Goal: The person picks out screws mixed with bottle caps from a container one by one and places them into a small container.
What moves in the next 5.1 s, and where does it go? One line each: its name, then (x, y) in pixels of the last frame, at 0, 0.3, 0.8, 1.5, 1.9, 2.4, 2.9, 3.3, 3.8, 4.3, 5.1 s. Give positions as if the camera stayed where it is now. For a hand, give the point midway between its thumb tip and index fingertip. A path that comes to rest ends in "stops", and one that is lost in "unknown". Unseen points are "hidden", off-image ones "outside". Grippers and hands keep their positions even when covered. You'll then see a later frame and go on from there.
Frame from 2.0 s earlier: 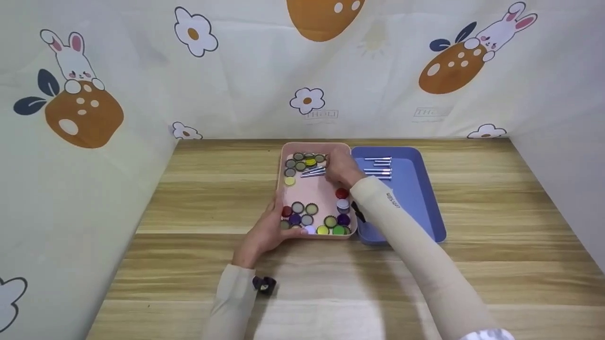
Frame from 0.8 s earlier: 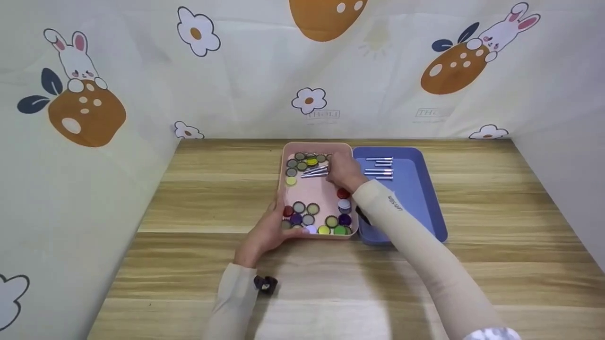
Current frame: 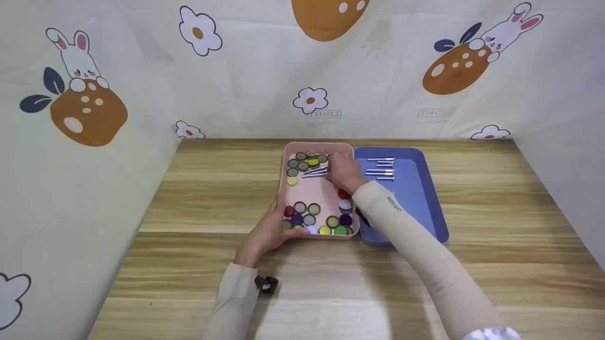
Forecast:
long silver screw: (316, 175) (316, 176) (317, 175) (318, 172) (319, 169) (329, 164) (340, 164) (352, 165) (368, 167) (376, 174) (382, 181)
right hand: (324, 179) (326, 179) (328, 177) (327, 177) (328, 173) (338, 168) (349, 168) (363, 168) (378, 169) (389, 179) (395, 185)

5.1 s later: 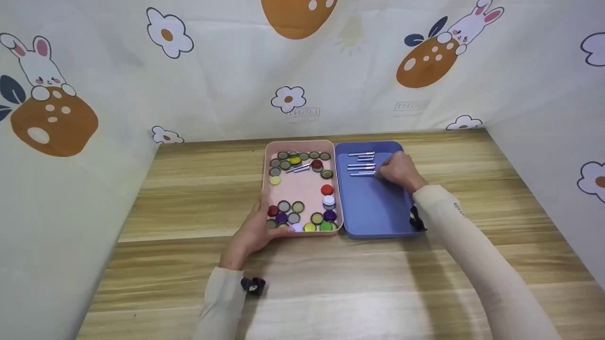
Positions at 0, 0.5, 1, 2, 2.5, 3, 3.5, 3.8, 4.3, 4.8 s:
right hand: (376, 179) (375, 180) (374, 181) (374, 169) (366, 160) (345, 156) (328, 159) (319, 161) (309, 163) (303, 168)

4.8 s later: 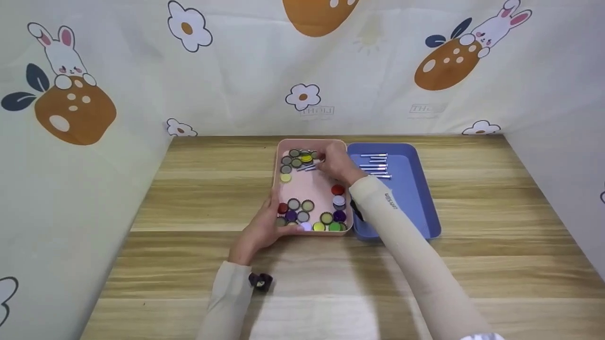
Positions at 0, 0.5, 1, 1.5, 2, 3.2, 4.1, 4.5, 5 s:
short silver screw: (312, 169) (312, 169) (312, 169) (313, 169) (313, 171) (313, 171) (321, 163) (328, 162) (341, 162)
right hand: (314, 167) (314, 170) (315, 173) (316, 173) (315, 176) (317, 172) (323, 168) (332, 167) (344, 167)

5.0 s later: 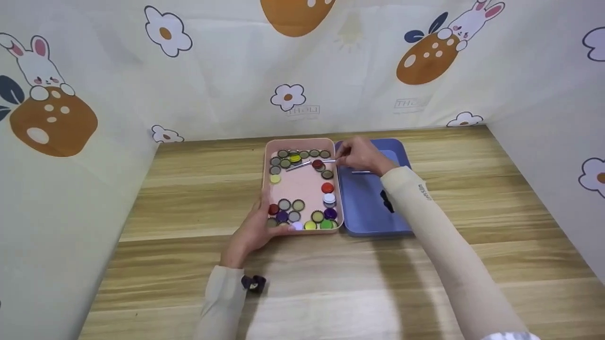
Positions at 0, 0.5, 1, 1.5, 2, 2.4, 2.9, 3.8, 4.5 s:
short silver screw: (329, 161) (347, 157) (357, 167) (365, 171) stops
right hand: (333, 165) (348, 162) (361, 170) (371, 174) (372, 177) (374, 176) (375, 178) (375, 178) (370, 174)

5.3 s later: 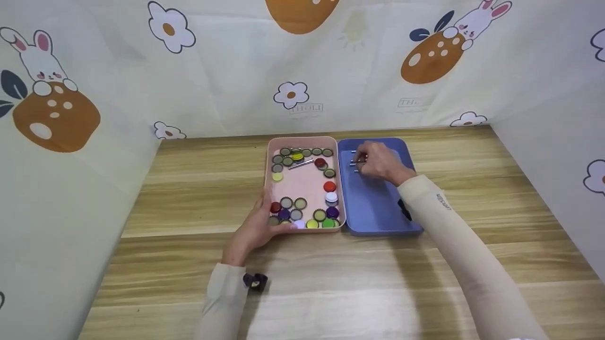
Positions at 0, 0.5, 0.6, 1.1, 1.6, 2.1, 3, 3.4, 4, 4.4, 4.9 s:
right hand: (355, 167) (339, 165) (336, 165) (326, 165) (318, 164) (308, 160) (304, 161) (305, 160) stops

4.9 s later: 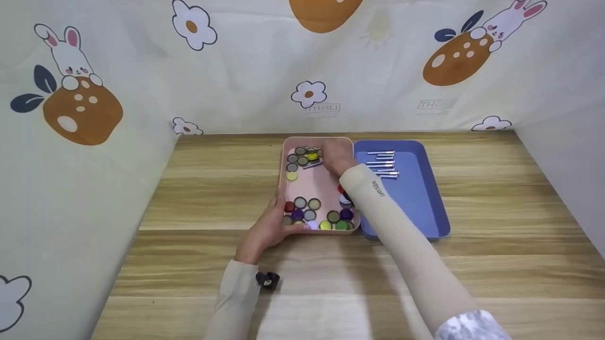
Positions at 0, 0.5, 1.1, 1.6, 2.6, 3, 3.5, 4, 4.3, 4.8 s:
long silver screw: (315, 165) (315, 166) (313, 165) (314, 165) (329, 161) (338, 162) (349, 159) (363, 163) (370, 168) (380, 177)
right hand: (325, 160) (324, 157) (322, 157) (322, 159) (341, 164) (349, 164) (361, 162) (375, 166) (382, 171) (394, 180)

